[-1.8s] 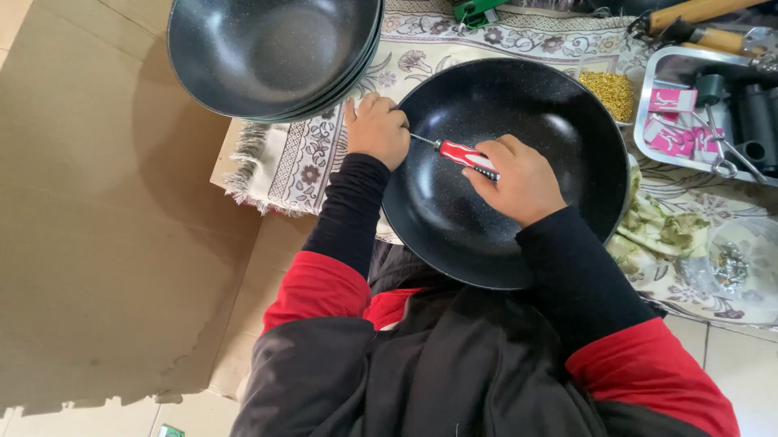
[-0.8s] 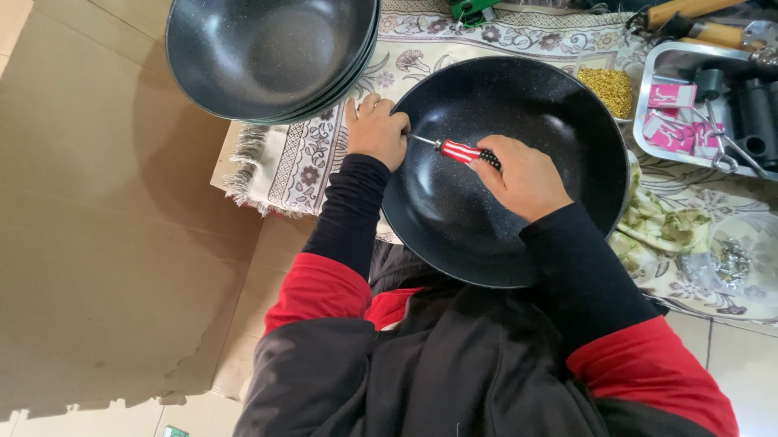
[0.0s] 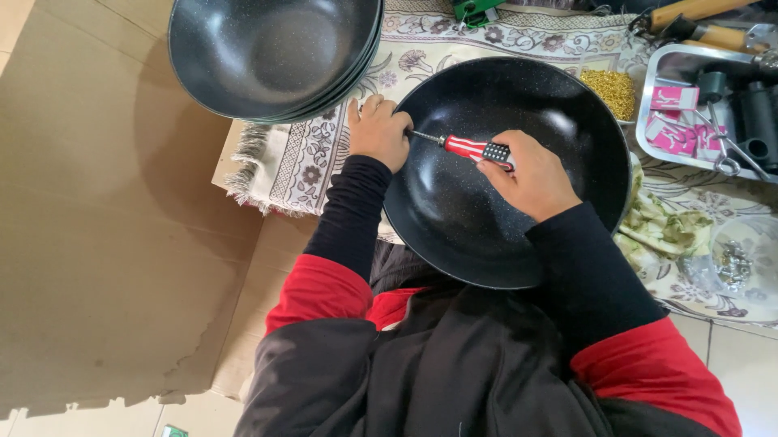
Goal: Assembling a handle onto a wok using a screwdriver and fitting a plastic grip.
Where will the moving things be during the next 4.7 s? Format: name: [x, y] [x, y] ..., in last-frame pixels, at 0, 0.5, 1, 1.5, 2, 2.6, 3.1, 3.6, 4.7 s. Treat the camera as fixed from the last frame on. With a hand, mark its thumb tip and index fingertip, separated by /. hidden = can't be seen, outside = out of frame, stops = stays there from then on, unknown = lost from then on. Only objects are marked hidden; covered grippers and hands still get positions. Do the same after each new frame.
right hand: [483, 166]/[494, 141] [483, 163]/[495, 137] [489, 156]/[487, 138] [484, 156]/[486, 142] [483, 178]/[491, 148] [487, 157]/[502, 148] [486, 172]/[500, 138] [488, 159]/[501, 138] [517, 156]/[522, 133]

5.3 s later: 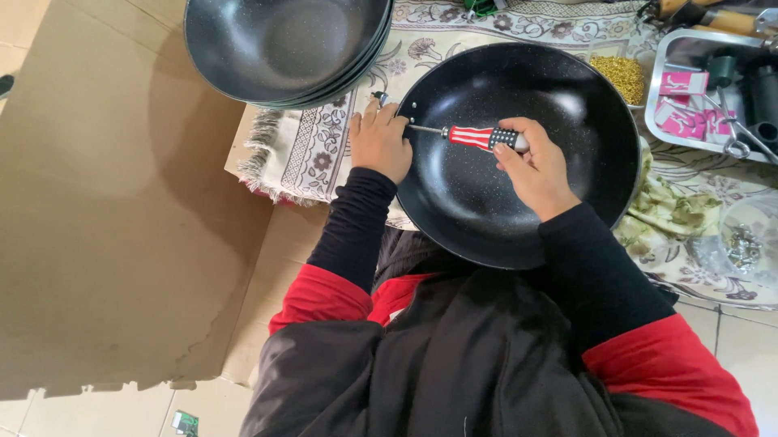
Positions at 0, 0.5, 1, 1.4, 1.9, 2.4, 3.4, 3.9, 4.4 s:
left hand: [405, 141]/[405, 123] [405, 140]/[406, 123] [406, 140]/[406, 122] [402, 119]/[403, 122] [405, 114]/[404, 124] [401, 117]/[402, 126] [406, 121]/[404, 125] stops
right hand: [500, 147]/[504, 124] [499, 146]/[501, 123] [495, 145]/[500, 123] [504, 136]/[503, 129] [503, 149]/[511, 126] [503, 135]/[508, 140] [498, 139]/[509, 144] [504, 148]/[509, 125] [503, 139]/[507, 131]

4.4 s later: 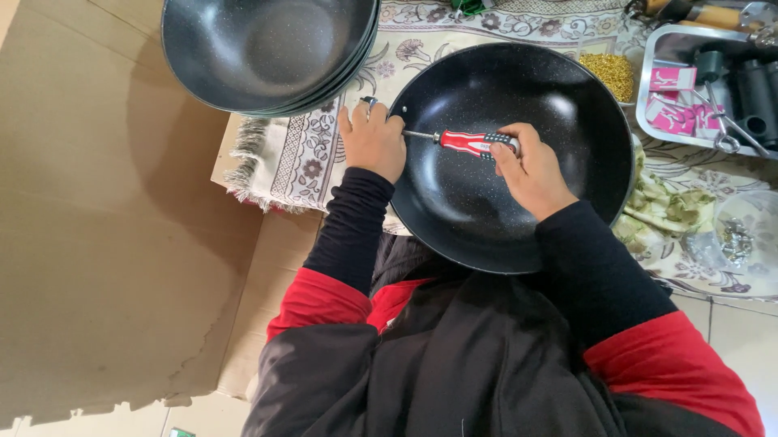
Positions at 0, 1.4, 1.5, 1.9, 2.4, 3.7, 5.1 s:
black speckled wok: [511, 158] [529, 159] [529, 159] [515, 159] [501, 167] [484, 168] [501, 153]
flag-patterned screwdriver: [468, 143] [617, 202] [660, 188] [718, 122] [708, 125] stops
left hand: [398, 131]/[397, 129] [533, 232]/[550, 184] [570, 248]/[592, 200] [648, 285]/[686, 236] [545, 281]/[563, 238] [490, 287]/[490, 250] [516, 253]/[511, 227]
right hand: [495, 144]/[500, 135] [706, 221]/[706, 202] [751, 214]/[761, 197] [739, 146]/[762, 125] [646, 183]/[653, 162] [560, 265]/[559, 252] [563, 257]/[578, 233]

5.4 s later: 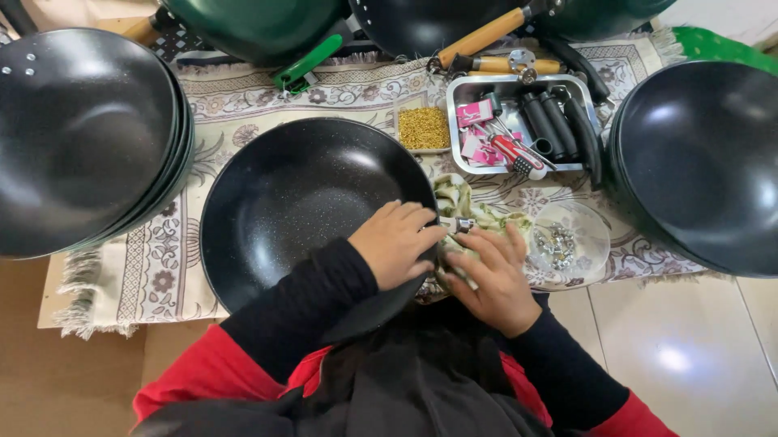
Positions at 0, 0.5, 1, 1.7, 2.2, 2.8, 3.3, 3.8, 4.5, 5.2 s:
black speckled wok: [320, 228] [314, 226] [299, 221] [292, 219] [289, 222] [301, 230] [293, 229] stops
black plastic handle grip: [536, 125] [536, 125] [536, 125] [519, 114] [531, 143] [515, 260] [505, 290] [497, 279] stops
left hand: [432, 267]/[442, 231] [447, 234]/[446, 215] [440, 231]/[437, 213] [438, 231]/[430, 211] [434, 223]/[432, 204] [432, 229]/[442, 211] [449, 253]/[435, 234] [444, 262]/[453, 239] [445, 262]/[449, 244] [442, 264]/[445, 242]
right hand: [444, 275]/[449, 255] [464, 241]/[469, 226] [558, 136]/[553, 131] [516, 134]/[540, 122] [531, 159]/[548, 139] [501, 263]/[527, 243] [495, 290]/[517, 277] [494, 277]/[509, 267] [490, 272]/[505, 264] [489, 273]/[508, 265]

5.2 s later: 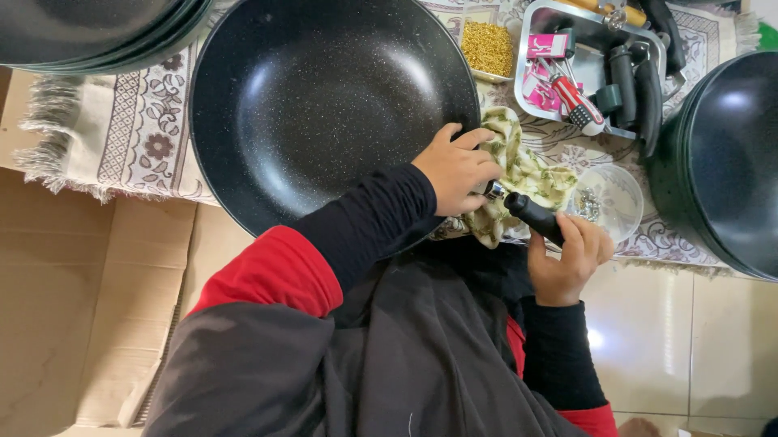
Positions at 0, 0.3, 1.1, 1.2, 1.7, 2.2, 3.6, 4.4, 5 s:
black plastic handle grip: [540, 220] [546, 218] [538, 216] [538, 216] [538, 218] [533, 217] [542, 170] [550, 168] [550, 168]
left hand: [484, 199]/[495, 177] [484, 195]/[492, 177] [483, 203]/[492, 182] [483, 203]/[493, 182] [482, 205]/[492, 184] [482, 207]/[493, 186] [485, 171]/[489, 150] [485, 170]/[489, 144] [480, 175]/[482, 149]
right hand: [533, 218]/[561, 213] [544, 217]/[567, 214] [543, 214]/[559, 213] [545, 214]/[558, 213] [551, 217]/[557, 218] [535, 215]/[546, 216] [516, 179]/[534, 160] [653, 155]/[654, 144] [595, 112]/[601, 99]

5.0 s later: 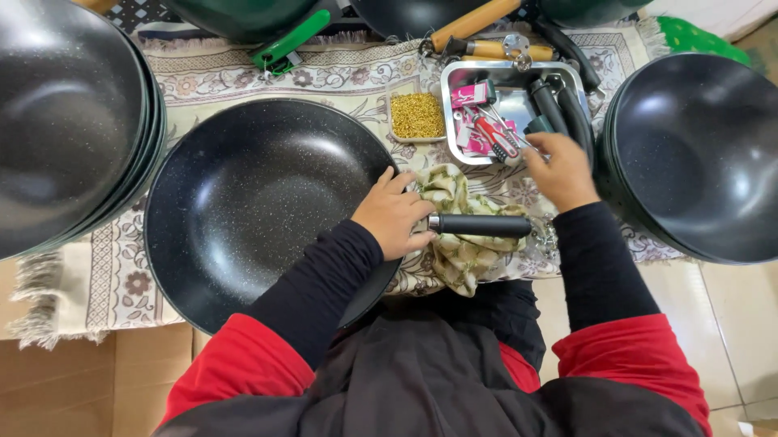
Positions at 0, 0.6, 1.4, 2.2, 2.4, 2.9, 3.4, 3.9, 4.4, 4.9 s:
black speckled wok: [274, 218] [273, 217] [270, 218] [268, 224] [274, 222] [284, 245] stops
long metal bolt with dark green end cap: [486, 92] [486, 92] [488, 100] [503, 107] [520, 102] [501, 179] [495, 259] [492, 287] [473, 281] [485, 287]
left hand: [434, 235]/[430, 211] [433, 238]/[429, 214] [432, 236]/[429, 213] [432, 231]/[427, 209] [435, 232]/[430, 208] [481, 217]/[458, 159] [486, 281]/[487, 234] [484, 288]/[497, 259] [453, 275]/[473, 252] [481, 287]/[489, 262]
right hand: [525, 149]/[527, 137] [531, 131]/[544, 113] [514, 134]/[517, 137] [548, 137]/[549, 134] [568, 149]/[568, 146] [562, 252]/[558, 245] [543, 294]/[545, 282] [514, 306]/[525, 293] [526, 321]/[538, 321] [505, 306]/[506, 301]

